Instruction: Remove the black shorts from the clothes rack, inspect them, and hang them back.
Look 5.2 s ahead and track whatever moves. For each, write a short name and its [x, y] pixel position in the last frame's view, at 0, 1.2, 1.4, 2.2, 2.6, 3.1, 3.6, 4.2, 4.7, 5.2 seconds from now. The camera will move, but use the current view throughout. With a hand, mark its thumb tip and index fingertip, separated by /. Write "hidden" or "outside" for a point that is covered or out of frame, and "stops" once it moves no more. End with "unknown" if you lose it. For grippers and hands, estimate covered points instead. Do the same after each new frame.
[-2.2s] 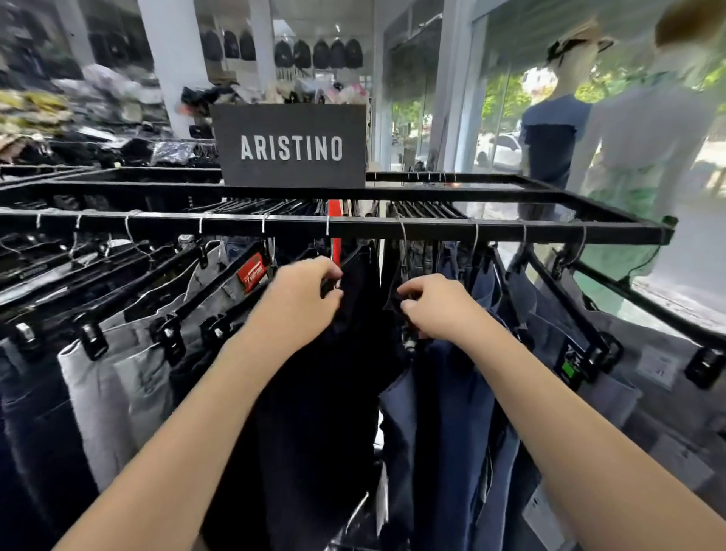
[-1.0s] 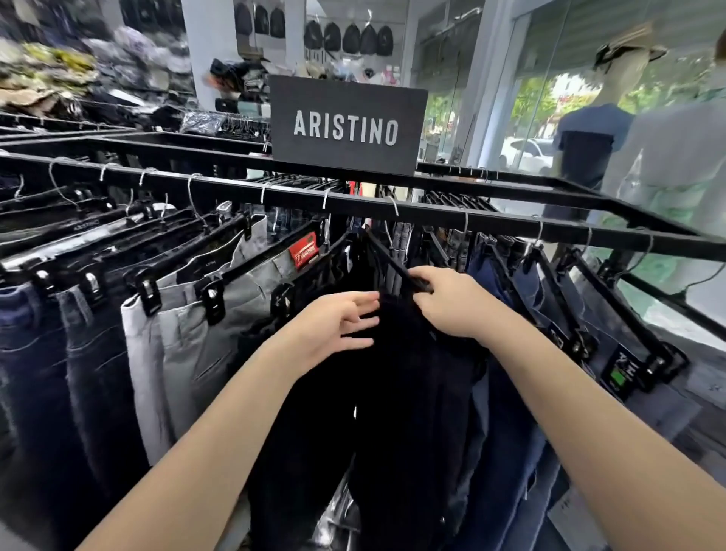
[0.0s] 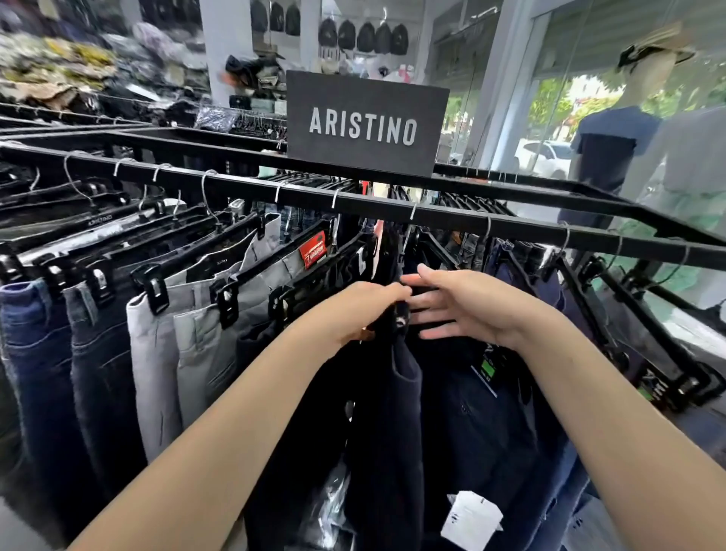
black shorts on clip hanger: [391, 426] [370, 500] outside outside outside outside outside [335, 498] [362, 401] [382, 364]
left hand: [411, 290]/[412, 302] [347, 420]/[362, 409] [302, 544]/[332, 504] outside outside outside outside [224, 387]/[226, 370] [325, 265]/[315, 262] [365, 260]/[361, 259]
right hand: [416, 269]/[398, 280] [401, 359]/[397, 334] [368, 451]/[343, 389] outside outside outside outside [339, 346]/[343, 329] [402, 281]/[395, 265] [385, 266]/[372, 242]

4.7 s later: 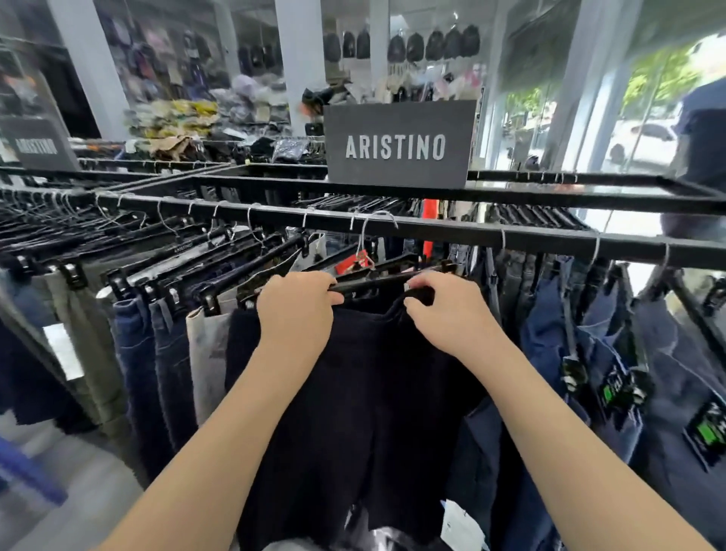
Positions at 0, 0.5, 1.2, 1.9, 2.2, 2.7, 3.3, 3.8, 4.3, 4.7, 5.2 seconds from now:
black shorts on clip hanger: [363, 409] [386, 376] [420, 398] [455, 395] [435, 412] [424, 439] stops
black shorts with white size tag: [348, 373] [348, 373] [339, 376] [336, 385] [366, 395] [361, 388] [344, 390] [315, 399] [292, 389] [313, 400] [348, 413]
gray shorts with red tag: [218, 364] [218, 364] [218, 364] [218, 364] [218, 364] [246, 396] [235, 373] [276, 367] stops
left hand: [336, 283]/[330, 279] [378, 276]/[376, 275] [333, 298]/[335, 265] [323, 303]/[323, 282] [370, 284]/[357, 300] [318, 298]/[326, 297] [281, 299]/[284, 281] [299, 302]/[324, 294] [329, 311]/[332, 318] [323, 319]/[339, 307] [344, 339]/[356, 324]
right hand: [410, 296]/[407, 280] [393, 282]/[386, 259] [419, 300]/[418, 292] [461, 299]/[443, 291] [413, 297]/[409, 299] [385, 309]/[369, 289] [397, 313]/[377, 291] [359, 293]/[350, 293] [333, 282]/[329, 286] [353, 285]/[348, 294] [388, 313]/[377, 326]

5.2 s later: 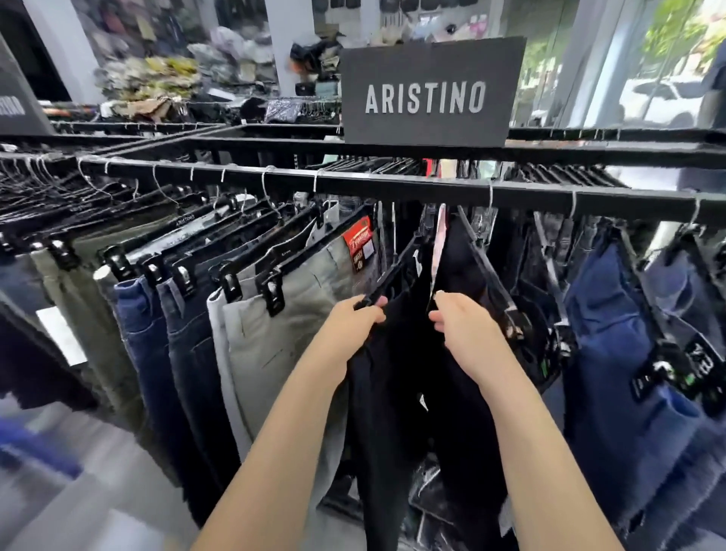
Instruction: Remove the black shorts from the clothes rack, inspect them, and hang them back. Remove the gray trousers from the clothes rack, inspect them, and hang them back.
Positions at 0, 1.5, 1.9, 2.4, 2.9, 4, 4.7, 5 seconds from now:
black shorts with white size tag: [386, 398] outside outside outside outside [289, 447] [364, 333] [327, 360]
left hand: [382, 319]/[393, 302] outside outside outside outside [327, 329]/[342, 315] [395, 263]/[401, 254] [389, 263]/[391, 245]
right hand: [437, 290]/[422, 304] outside outside outside outside/[195, 542] [349, 336]/[380, 296] [373, 343]/[405, 304] [369, 300]/[387, 259]

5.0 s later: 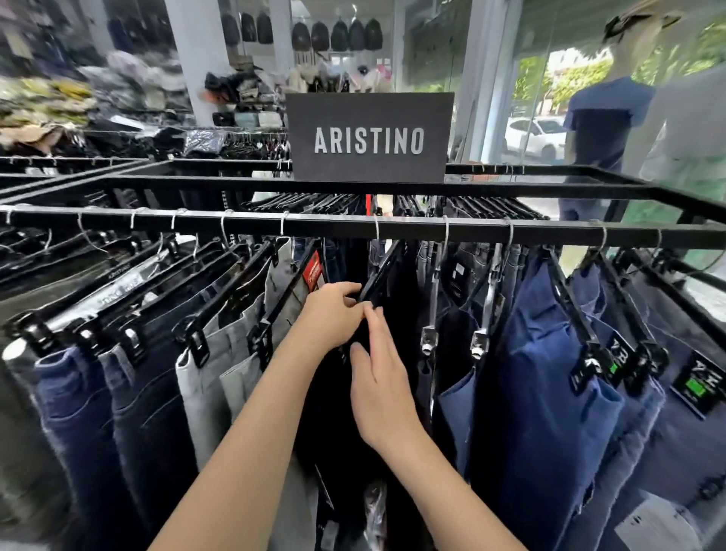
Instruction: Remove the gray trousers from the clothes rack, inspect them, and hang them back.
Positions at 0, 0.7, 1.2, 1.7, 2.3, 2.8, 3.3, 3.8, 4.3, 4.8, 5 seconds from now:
black shorts with white size tag: [340, 415] [363, 449] [379, 418] stops
gray shorts with red tag: [261, 381] [241, 420] [235, 445] [295, 442] [273, 447] [252, 407] [269, 392] [284, 452] outside outside outside
light gray shorts: [210, 392] [210, 392] [210, 392] [246, 486] [224, 390] stops
left hand: [366, 301]/[362, 283] [238, 312]/[239, 291] [232, 308]/[263, 317] [228, 375]/[245, 360] [285, 312]/[290, 331] [287, 315]/[282, 318] [279, 280]/[279, 290] [280, 380]/[281, 388] outside outside outside
right hand: [356, 342]/[367, 298] [354, 339]/[349, 356] [288, 319]/[301, 313] [334, 330]/[339, 344] [310, 307]/[298, 331] [305, 322]/[295, 333] [320, 331]/[310, 337] [330, 347]/[320, 350] [245, 494]/[238, 504] outside unknown

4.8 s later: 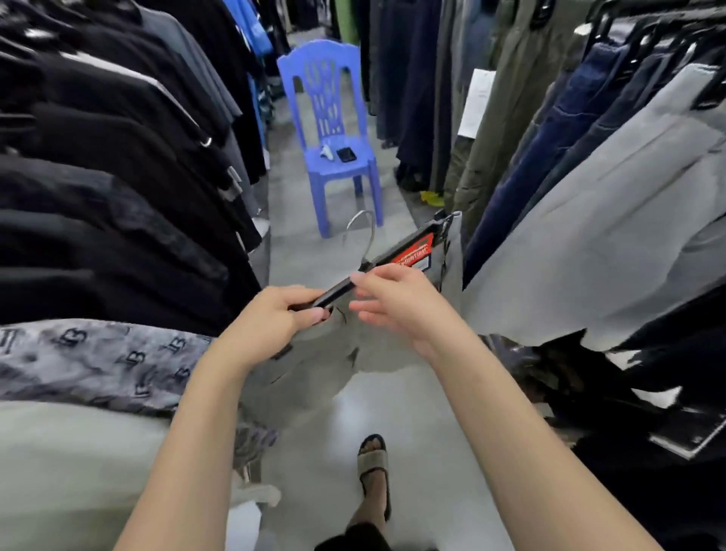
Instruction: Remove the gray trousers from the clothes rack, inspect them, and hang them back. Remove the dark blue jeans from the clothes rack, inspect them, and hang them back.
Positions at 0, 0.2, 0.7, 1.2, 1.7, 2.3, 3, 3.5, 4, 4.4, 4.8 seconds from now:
gray shorts with red tag: [340, 347] [335, 329] [388, 370] [465, 315] [554, 272] [706, 215] outside outside outside [715, 273] [715, 273]
light gray shorts: [601, 227] [601, 227] [601, 227] [601, 227] [601, 227] [601, 227] [601, 227] [643, 226] [660, 216] [710, 220] [689, 138]
dark blue jeans: [579, 148] [579, 148] [579, 148] [579, 148] [579, 148] [579, 148] [579, 148] [579, 148] [579, 148] [579, 148] [591, 161]
left hand: [326, 313]/[343, 301] [316, 302]/[324, 308] [314, 275]/[305, 240] [371, 225]/[362, 196] [561, 140]/[556, 115] outside outside outside outside outside [704, 29]/outside
right hand: [351, 275]/[357, 285] [305, 258]/[330, 269] [357, 280]/[352, 261] [467, 236]/[474, 238] [692, 146]/[718, 137] outside outside outside outside outside outside

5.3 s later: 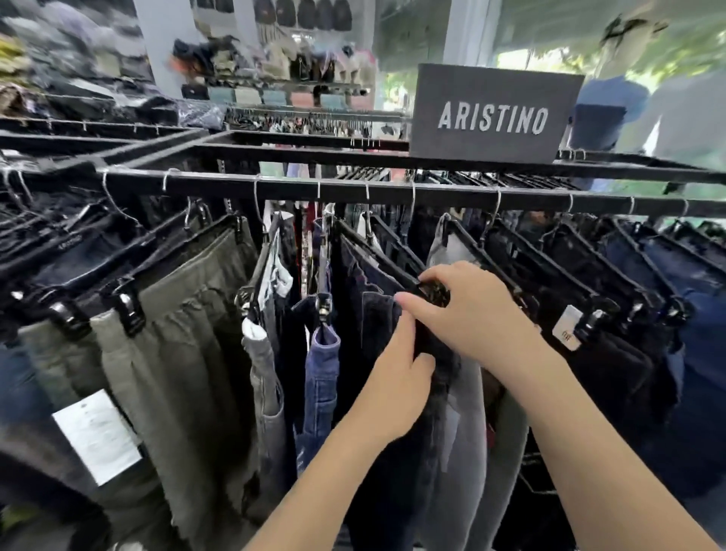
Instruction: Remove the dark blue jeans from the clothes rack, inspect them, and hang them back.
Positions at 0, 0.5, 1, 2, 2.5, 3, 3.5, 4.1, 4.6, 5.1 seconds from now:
light gray shorts: [459, 449] [459, 449] [459, 449] [454, 388] [440, 393] [396, 380] stops
dark blue jeans: [397, 443] [408, 404] [415, 416] [406, 375] [409, 385] [440, 547] outside hidden outside outside
left hand: [424, 357]/[419, 293] [328, 353]/[317, 309] [384, 279]/[391, 300] [357, 250]/[358, 264] [352, 276]/[354, 290] [337, 419]/[339, 433] outside unknown
right hand: [397, 293]/[415, 285] [447, 292]/[448, 272] [406, 313]/[415, 276] [446, 290]/[430, 269] [450, 295]/[444, 286] [350, 404]/[347, 383] outside unknown

